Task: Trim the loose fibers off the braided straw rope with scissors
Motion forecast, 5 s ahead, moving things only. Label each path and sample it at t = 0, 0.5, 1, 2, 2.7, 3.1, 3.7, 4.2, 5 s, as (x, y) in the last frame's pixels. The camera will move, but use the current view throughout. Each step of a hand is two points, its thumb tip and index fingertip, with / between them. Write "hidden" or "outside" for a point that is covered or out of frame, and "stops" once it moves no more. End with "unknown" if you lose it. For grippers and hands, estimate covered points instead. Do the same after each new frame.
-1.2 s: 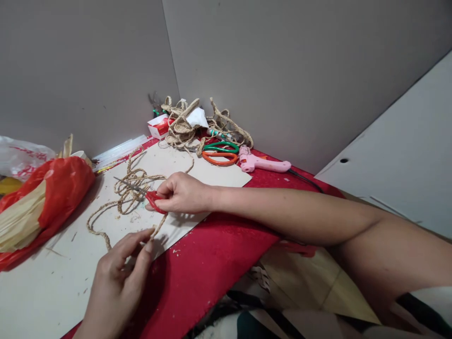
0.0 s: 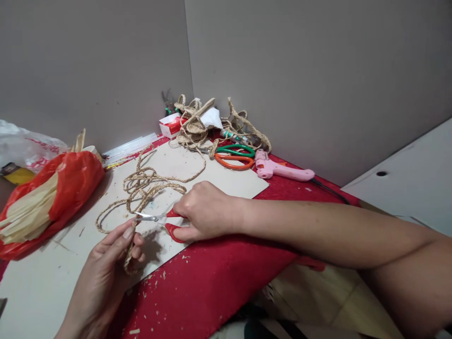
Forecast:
small red-handled scissors: (162, 219) (164, 217) (163, 226) (166, 213) (168, 181) (168, 190) (168, 226) (164, 229) (165, 193)
left hand: (137, 230)/(136, 224) (139, 238)/(137, 223) (142, 235)/(138, 230) (138, 236)/(142, 226) (158, 244)/(164, 235) (149, 235)/(152, 225) (145, 235)/(142, 227) (140, 236)/(137, 241) (134, 238)/(139, 227)
right hand: (172, 231)/(187, 219) (175, 227)/(188, 221) (174, 236)/(187, 220) (175, 219)/(191, 222) (160, 198)/(183, 201) (168, 208)/(190, 208) (179, 235)/(190, 227) (175, 242)/(185, 226) (170, 210)/(187, 213)

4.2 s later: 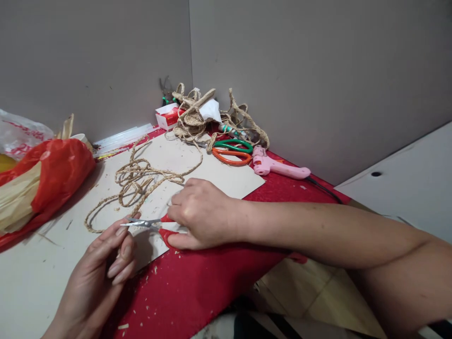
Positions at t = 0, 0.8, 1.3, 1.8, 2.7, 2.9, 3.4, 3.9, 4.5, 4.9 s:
small red-handled scissors: (156, 224) (159, 186) (161, 181) (168, 164) (157, 221) (157, 221) (158, 221) (160, 219) (161, 222) (162, 222)
long braided straw rope: (136, 187) (135, 182) (144, 180) (148, 179) (135, 184) stops
left hand: (130, 231)/(127, 237) (124, 233)/(130, 222) (160, 241)/(161, 244) unknown
right hand: (167, 238)/(179, 221) (163, 205)/(181, 208) (152, 205)/(168, 208) (154, 180)/(175, 187) (170, 231)/(180, 213) (171, 232)/(180, 215) (173, 231)/(183, 215) (174, 228)/(183, 211) (175, 228)/(184, 218) (176, 228)/(186, 214)

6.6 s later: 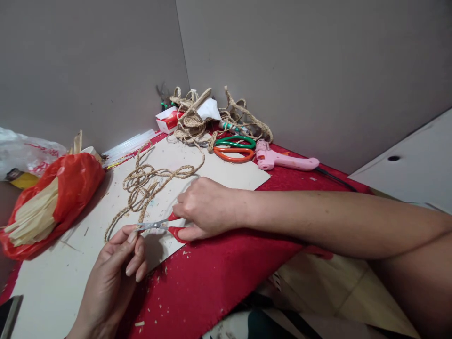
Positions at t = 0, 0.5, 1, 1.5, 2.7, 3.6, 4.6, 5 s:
small red-handled scissors: (164, 225) (166, 207) (165, 217) (165, 193) (261, 62) (211, 106) (179, 152) (181, 145)
long braided straw rope: (142, 189) (141, 189) (142, 190) (143, 188) (138, 168) (146, 196) (132, 194) (136, 191)
left hand: (140, 234)/(142, 236) (133, 232)/(143, 228) (133, 232)/(143, 224) (155, 242)/(154, 224) (14, 225)/(17, 208) (190, 225)/(195, 222) (174, 243)/(178, 235) (171, 239)/(178, 237)
right hand: (178, 233)/(187, 217) (176, 214)/(189, 211) (177, 220)/(190, 213) (152, 206)/(156, 221) (257, 44)/(239, 88) (197, 114)/(199, 149) (170, 157)/(179, 179) (175, 153)/(170, 174)

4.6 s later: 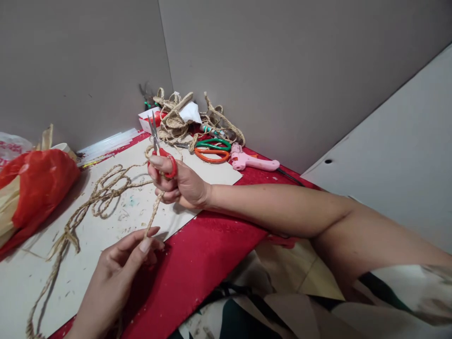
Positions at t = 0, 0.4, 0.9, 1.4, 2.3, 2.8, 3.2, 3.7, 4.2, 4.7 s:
small red-handled scissors: (158, 152) (161, 145) (158, 158) (156, 158) (161, 147) (145, 210) (149, 200) (147, 218) (148, 209) (148, 206)
long braided straw rope: (109, 192) (114, 190) (125, 189) (120, 189) (114, 190) stops
left hand: (152, 240)/(158, 233) (150, 236)/(157, 235) (167, 244)/(172, 243) (164, 243)/(167, 235) (126, 235)/(126, 213) (126, 234)/(124, 222) (125, 233)/(123, 218) (128, 229)/(124, 224) stops
right hand: (149, 155)/(158, 177) (154, 152)/(150, 172) (150, 159)/(163, 187) (148, 154)/(153, 181) (150, 164)/(165, 169) (159, 216)/(163, 198) (161, 203)/(167, 196) (162, 220)/(168, 205) (161, 213)/(168, 204) (160, 209)/(168, 205)

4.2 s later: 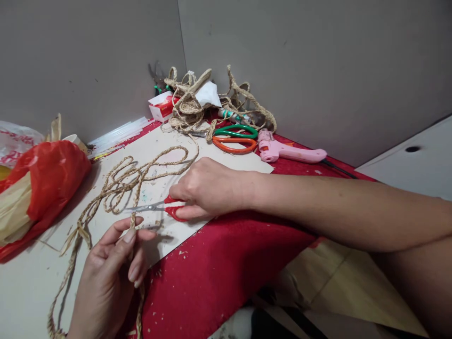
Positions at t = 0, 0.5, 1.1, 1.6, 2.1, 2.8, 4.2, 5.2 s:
small red-handled scissors: (160, 206) (160, 204) (156, 173) (159, 164) (168, 145) (159, 165) (156, 218) (162, 215)
left hand: (138, 232)/(134, 224) (141, 232)/(136, 224) (159, 242)/(154, 223) (169, 240)/(173, 239) (160, 243)/(162, 228) (157, 238)/(158, 233) (131, 226)/(130, 219) (141, 236)/(134, 225)
right hand: (175, 212)/(183, 201) (174, 207)/(183, 202) (152, 193)/(149, 200) (156, 186)/(148, 179) (162, 165)/(167, 151) (149, 184)/(149, 176) (170, 236)/(176, 215) (177, 217)/(183, 202)

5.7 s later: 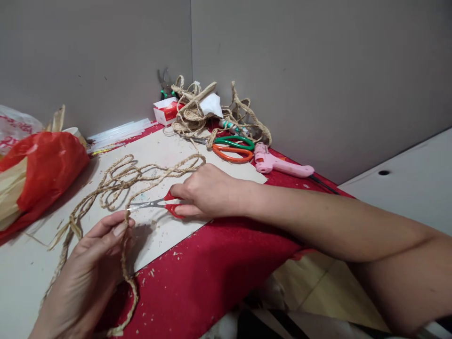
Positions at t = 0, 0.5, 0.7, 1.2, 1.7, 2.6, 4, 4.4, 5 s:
small red-handled scissors: (160, 202) (161, 213) (161, 209) (160, 217) (161, 213) (157, 217) stops
left hand: (128, 230)/(122, 216) (137, 234)/(126, 219) (137, 232)/(126, 218) (141, 227)/(130, 221) (135, 228)/(123, 223) (131, 226)/(122, 225) (134, 224)/(124, 227) (136, 224)/(127, 228) (127, 228)/(119, 229)
right hand: (174, 210)/(180, 199) (176, 215)/(184, 205) (177, 209)/(187, 205) (175, 224)/(186, 210) (176, 219)/(188, 213) (172, 222)/(182, 213) (174, 229)/(186, 213) (175, 220)/(185, 215) (175, 225)/(186, 212)

